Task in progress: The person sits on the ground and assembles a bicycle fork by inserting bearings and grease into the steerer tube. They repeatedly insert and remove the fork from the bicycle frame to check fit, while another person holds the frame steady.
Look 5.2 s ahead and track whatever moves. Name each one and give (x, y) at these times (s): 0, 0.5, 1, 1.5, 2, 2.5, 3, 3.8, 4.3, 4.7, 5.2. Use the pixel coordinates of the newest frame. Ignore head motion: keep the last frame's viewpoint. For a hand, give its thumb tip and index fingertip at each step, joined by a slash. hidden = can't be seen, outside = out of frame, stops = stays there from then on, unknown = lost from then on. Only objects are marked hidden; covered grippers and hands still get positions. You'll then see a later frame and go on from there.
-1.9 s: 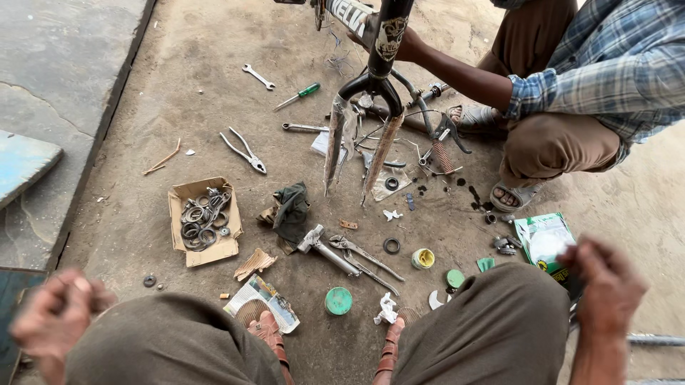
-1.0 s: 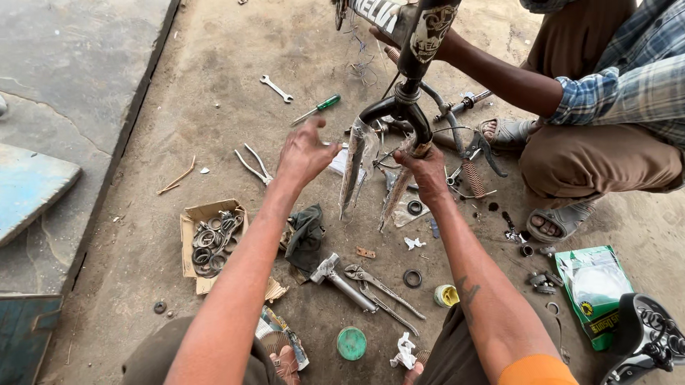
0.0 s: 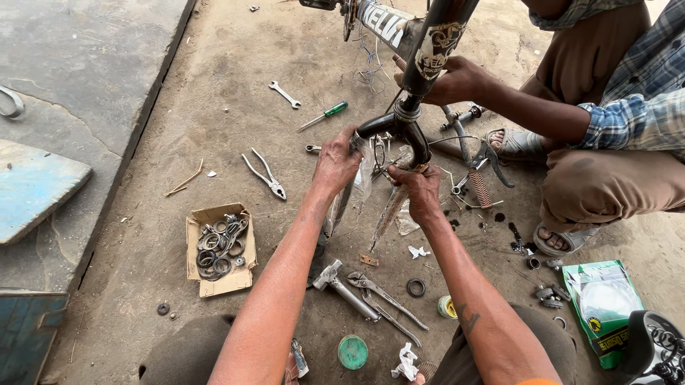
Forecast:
black bicycle fork: (401, 123) (402, 130) (403, 133) (393, 131) (358, 172) (315, 214) (319, 228) (308, 227) (308, 232) (309, 230) (313, 228)
dark metal bearing cup: (407, 111) (405, 118) (407, 122) (397, 118) (361, 158) (315, 202) (317, 215) (290, 176) (229, 99) (181, 98) (201, 104)
left hand: (361, 151)/(357, 128) (364, 159)/(363, 137) (367, 161)/(364, 145) (349, 164)/(348, 148) (333, 208)/(329, 192) (323, 232)/(313, 177) (330, 234)/(321, 191) (304, 201)/(293, 163) (236, 130)/(223, 78) (134, 100)/(201, 89) (182, 103)/(188, 79)
right hand: (391, 169)/(399, 174) (394, 176)/(399, 175) (395, 182)/(404, 183) (377, 181)/(382, 182) (351, 214)/(352, 209) (333, 237)/(333, 218) (336, 246)/(338, 234) (326, 251)/(329, 238) (331, 254)/(346, 248) (334, 253)/(348, 249) (335, 250)/(346, 247)

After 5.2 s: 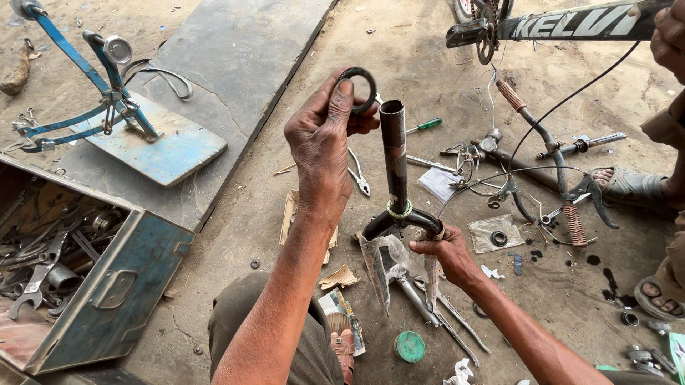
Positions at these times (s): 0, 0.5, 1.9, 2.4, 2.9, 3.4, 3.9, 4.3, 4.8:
black bicycle fork: (399, 217) (400, 218) (402, 183) (392, 151) (378, 149) (376, 146) (373, 150) (394, 150) (379, 157)
dark metal bearing cup: (356, 91) (394, 108) (408, 170) (407, 134) (393, 125) (390, 124) (386, 129) (390, 128) (380, 112)
greased ball bearing ring: (399, 211) (400, 209) (401, 177) (394, 141) (378, 132) (374, 132) (372, 137) (393, 137) (378, 145)
left hand: (347, 87)/(351, 73) (385, 88)/(391, 84) (408, 189)/(404, 164) (404, 150)/(396, 121) (391, 138)/(385, 124) (387, 133)/(384, 120) (382, 138)/(378, 135) (394, 149)/(386, 129) (384, 137)/(379, 103)
right hand: (412, 246)/(422, 246) (411, 245)/(422, 245) (414, 227)/(424, 225) (410, 208)/(424, 207) (400, 207)/(414, 202) (398, 207)/(414, 206) (401, 211)/(412, 206) (440, 154)/(408, 183) (414, 200)/(393, 176)

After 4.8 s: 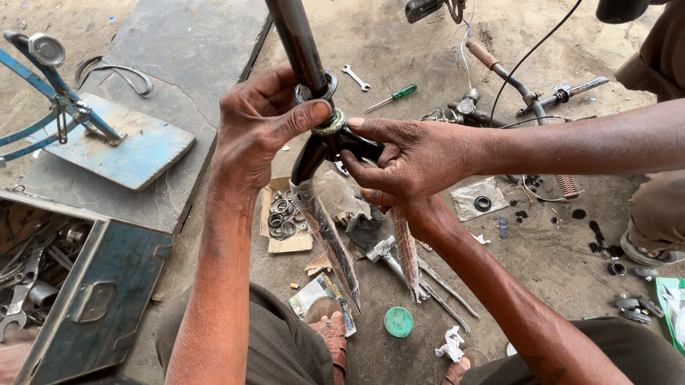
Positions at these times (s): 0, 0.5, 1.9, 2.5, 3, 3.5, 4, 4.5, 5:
black bicycle fork: (332, 137) (337, 144) (377, 189) (383, 192) (393, 193) (405, 196) (412, 196) (420, 199) (414, 207)
dark metal bearing cup: (317, 88) (311, 65) (344, 167) (363, 164) (374, 162) (385, 162) (391, 161) (391, 165) (389, 171)
greased ball bearing ring: (329, 123) (335, 132) (380, 184) (385, 187) (385, 189) (397, 193) (402, 193) (433, 149) (481, 96)
left hand: (323, 115)/(316, 77) (321, 90)/(306, 50) (361, 166)/(342, 155) (378, 167)/(357, 150) (388, 166)/(368, 150) (400, 165)/(386, 149) (408, 166)/(387, 146) (406, 170)/(389, 149) (406, 177)/(393, 160)
right hand: (376, 178)/(348, 155) (372, 184)/(357, 175) (385, 224)/(391, 216) (384, 221)/(380, 144) (393, 209)/(394, 133) (400, 218)/(396, 138) (417, 220)/(402, 141) (425, 174)/(439, 80) (463, 141)/(519, 15)

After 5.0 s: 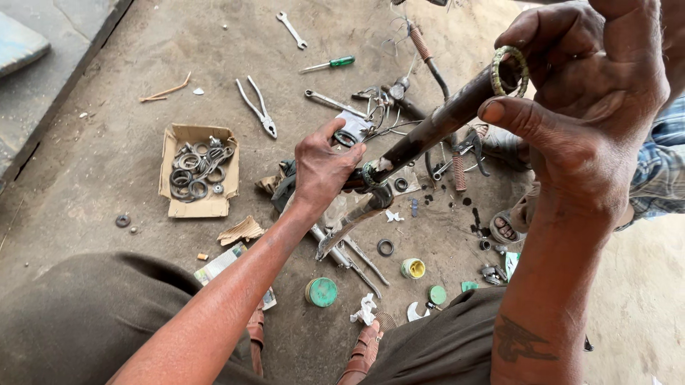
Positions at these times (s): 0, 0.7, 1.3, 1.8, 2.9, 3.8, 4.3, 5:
greased ball bearing ring: (510, 73) (521, 96) (495, 60) (477, 84) (377, 163) (370, 166) stops
left hand: (362, 147)/(349, 127) (352, 141)/(332, 116) (360, 145)/(342, 120) (361, 145)/(343, 121) (361, 140)/(344, 116) (358, 141)/(343, 116) (358, 143)/(342, 115) (356, 142)/(338, 113)
right hand: (480, 114)/(569, 1) (554, 76)/(522, 71) (506, 27)/(490, 30) (513, 23)/(479, 38) (374, 191)/(404, 109) (371, 191)/(370, 150) (360, 193)/(368, 152) (344, 195)/(378, 143)

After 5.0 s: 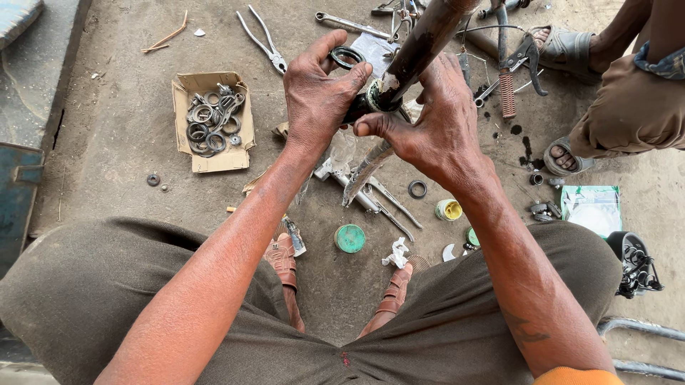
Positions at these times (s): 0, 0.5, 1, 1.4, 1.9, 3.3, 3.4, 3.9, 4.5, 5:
black bicycle fork: (375, 104) (380, 109) (389, 116) (392, 122) (380, 113) (381, 113) (382, 113) (382, 110) (388, 113) (391, 109)
dark metal bearing cup: (347, 58) (356, 57) (371, 62) (433, 29) outside outside outside (570, 15) outside outside
greased ball bearing ring: (382, 96) (386, 102) (395, 110) (397, 116) (384, 106) (384, 105) (384, 105) (384, 102) (392, 106) (394, 101)
left hand: (368, 70)/(345, 35) (379, 74)/(352, 26) (392, 88)/(370, 33) (400, 94)/(372, 32) (384, 79)/(361, 38) (382, 80)/(360, 43) (382, 79)/(360, 42) (381, 79)/(360, 43) (390, 78)/(370, 42) (384, 75)/(367, 42)
right hand: (353, 138)/(390, 68) (422, 50)/(411, 52) (386, 65)/(387, 49) (450, 27)/(455, 17) outside outside (594, 2)/outside (573, 2)/outside outside outside

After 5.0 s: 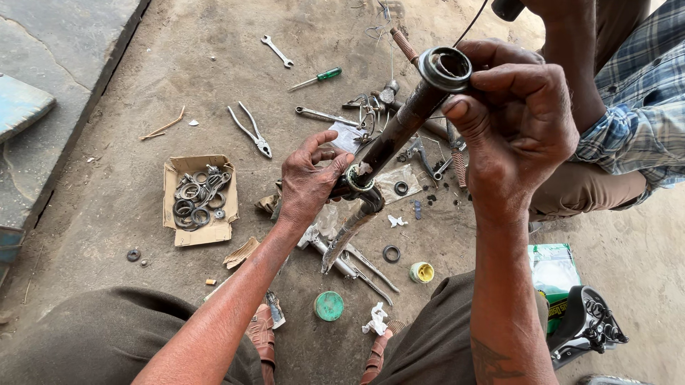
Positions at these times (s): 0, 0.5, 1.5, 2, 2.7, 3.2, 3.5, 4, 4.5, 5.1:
black bicycle fork: (359, 185) (355, 180) (368, 168) (372, 170) (413, 155) (413, 149) (415, 149) (412, 150) (416, 149) (405, 112)
dark metal bearing cup: (444, 68) (405, 115) (359, 166) (376, 163) (427, 147) (430, 141) (432, 136) (426, 141) (431, 137) (414, 92)
greased ball bearing ring: (361, 179) (358, 175) (370, 163) (372, 167) (421, 150) (424, 144) (425, 141) (419, 145) (423, 142) (411, 100)
left hand: (351, 159)/(336, 134) (350, 156)/(334, 130) (358, 141)/(346, 122) (371, 197)/(364, 182) (392, 174)/(386, 163) (390, 174)/(386, 160) (397, 182)/(384, 166) (386, 186)/(374, 168) (395, 182)/(388, 159) (395, 156)/(377, 143)
right hand: (454, 99)/(487, 79) (417, 131)/(446, 82) (365, 188)/(375, 112) (378, 182)/(397, 111) (427, 173)/(460, 98) (427, 161)/(457, 91) (430, 155)/(465, 98) (429, 167)/(461, 92) (427, 160)/(461, 92) (436, 160)/(444, 102)

